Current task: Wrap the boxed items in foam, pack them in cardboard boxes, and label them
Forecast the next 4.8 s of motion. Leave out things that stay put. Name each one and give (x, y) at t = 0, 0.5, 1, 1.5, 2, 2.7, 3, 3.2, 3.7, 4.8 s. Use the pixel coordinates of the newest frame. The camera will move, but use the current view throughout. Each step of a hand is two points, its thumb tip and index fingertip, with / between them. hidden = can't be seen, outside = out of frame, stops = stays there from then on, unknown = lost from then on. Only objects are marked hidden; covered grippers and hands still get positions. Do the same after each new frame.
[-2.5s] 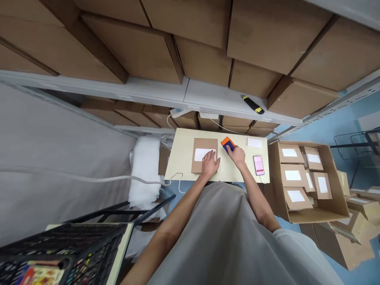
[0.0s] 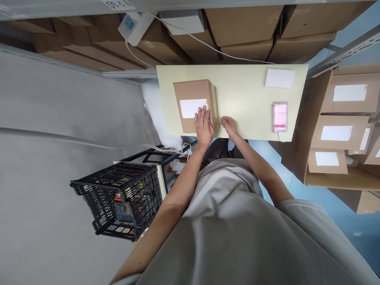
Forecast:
small cardboard box with white label: (195, 106) (196, 106) (194, 107) (193, 108) (189, 112) (201, 108) (208, 108) (207, 107) (205, 101) (222, 100)
left hand: (209, 121)/(210, 109) (210, 122)/(210, 109) (211, 121)/(211, 109) (211, 122)/(213, 109) (212, 98)/(211, 85) (188, 100)/(191, 106) (201, 108)/(196, 112) (200, 105)/(197, 115) (194, 119)/(195, 108) (214, 116)/(206, 105)

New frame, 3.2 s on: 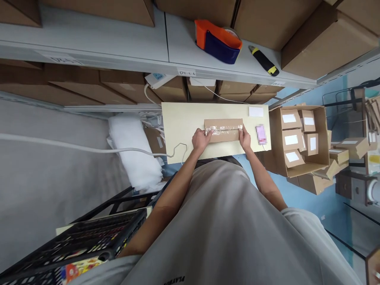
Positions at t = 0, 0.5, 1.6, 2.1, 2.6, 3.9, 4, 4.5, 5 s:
small cardboard box with white label: (224, 130) (224, 126) (223, 126) (225, 126) (232, 121) stops
white shipping label: (256, 112) (256, 112) (256, 112) (256, 112) (256, 112) (253, 109) (246, 109) stops
left hand: (213, 130)/(208, 138) (207, 141)/(206, 133) (220, 137)/(211, 131) (225, 130)/(211, 120) (245, 114)/(243, 110) (251, 107)/(249, 108) (245, 105)/(245, 108) (241, 104)/(241, 109) (243, 106)/(243, 111)
right hand: (238, 128)/(239, 125) (242, 139)/(239, 135) (248, 133)/(244, 133) (256, 124)/(252, 125) (263, 112)/(261, 113) (256, 111)/(251, 112) (255, 110)/(251, 112) (246, 107)/(247, 112) (245, 107)/(246, 112)

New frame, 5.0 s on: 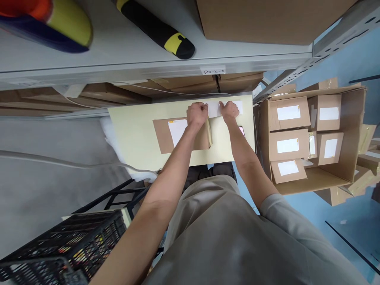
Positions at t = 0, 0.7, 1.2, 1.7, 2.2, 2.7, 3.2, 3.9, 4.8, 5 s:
white shipping label: (214, 109) (192, 127) (173, 157) (144, 173) (118, 183) (111, 181) (119, 176) (99, 183) (16, 194) (33, 187)
left hand: (205, 105)/(207, 112) (174, 132)/(180, 138) (148, 160)/(162, 157) (139, 186)/(155, 166) (107, 203)/(134, 175) (100, 201)/(129, 173) (105, 199)/(134, 171) (83, 196)/(110, 185) outside/(36, 192) (22, 192)/(51, 186)
right hand: (220, 101)/(225, 106) (218, 100)/(219, 111) (187, 161)/(197, 159) (136, 187)/(159, 172) (112, 201)/(138, 184) (102, 201)/(131, 187) (112, 191)/(131, 182) (100, 187)/(115, 184) (7, 199)/(40, 192) (22, 189)/(43, 186)

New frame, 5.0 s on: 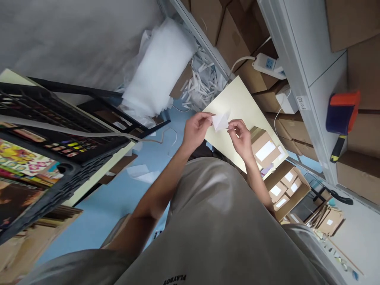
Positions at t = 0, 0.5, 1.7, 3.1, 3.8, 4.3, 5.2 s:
white shipping label: (220, 121) (181, 116) (276, 164) (271, 170) (270, 167) (273, 155) (263, 150)
strip of label backing paper: (227, 129) (226, 84) hidden hidden hidden hidden hidden
left hand: (213, 117)/(210, 120) (167, 117)/(167, 123) (277, 169)/(267, 164) (275, 172)/(265, 166) (274, 170)/(264, 164) (274, 153)/(268, 149) (262, 148)/(260, 147)
right hand: (229, 125)/(228, 129) (238, 72)/(233, 77) (268, 170)/(264, 167) (277, 171)/(273, 167) (273, 170)/(268, 169) (276, 159)/(274, 160) (265, 154)/(265, 155)

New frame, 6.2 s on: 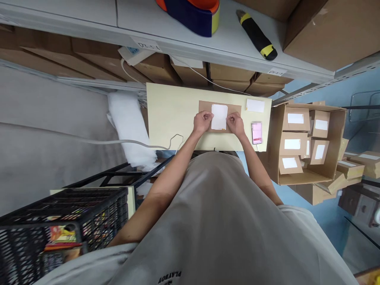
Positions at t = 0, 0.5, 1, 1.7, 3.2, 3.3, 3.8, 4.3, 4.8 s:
small cardboard box with white label: (220, 116) (220, 116) (220, 116) (220, 116) (220, 116) (220, 116) (219, 128) (227, 155) (271, 162)
white shipping label: (219, 117) (219, 117) (219, 117) (219, 118) (219, 116) (219, 116) (222, 117) (253, 136) (282, 154)
left hand: (212, 115)/(212, 116) (216, 120)/(212, 116) (213, 114)/(212, 116) (217, 120)/(219, 109) (216, 124)/(211, 113) (208, 123)/(197, 116) (191, 127)/(196, 125) (212, 150)/(210, 144) (267, 169)/(262, 158)
right hand: (228, 119)/(227, 120) (226, 119)/(225, 119) (224, 114)/(226, 119) (217, 119)/(218, 109) (225, 131)/(225, 120) (228, 134)/(234, 122) (235, 137)/(240, 128) (245, 171)/(247, 159) (300, 182)/(296, 169)

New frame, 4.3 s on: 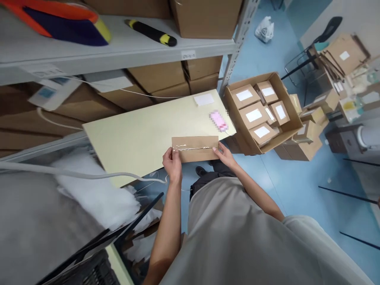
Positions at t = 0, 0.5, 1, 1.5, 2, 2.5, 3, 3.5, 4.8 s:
small cardboard box with white label: (195, 148) (238, 132) (279, 127) (282, 125) (283, 108) (271, 87) (271, 87) (271, 87) hidden
white shipping label: (206, 117) (240, 119) (284, 116) (287, 116) (288, 100) (275, 81) (275, 81) (275, 81) hidden
left hand: (176, 149)/(174, 147) (230, 135)/(223, 130) (283, 128)/(277, 120) (289, 124)/(286, 117) (294, 106)/(289, 95) (282, 92)/(276, 87) (265, 117)/(262, 119) (218, 176)/(216, 176) outside
right hand: (214, 148)/(215, 140) (265, 131)/(261, 126) (301, 127)/(296, 127) (302, 127)/(298, 129) (304, 113)/(300, 114) (286, 101)/(280, 103) (277, 105)/(269, 105) (234, 152)/(228, 150) outside

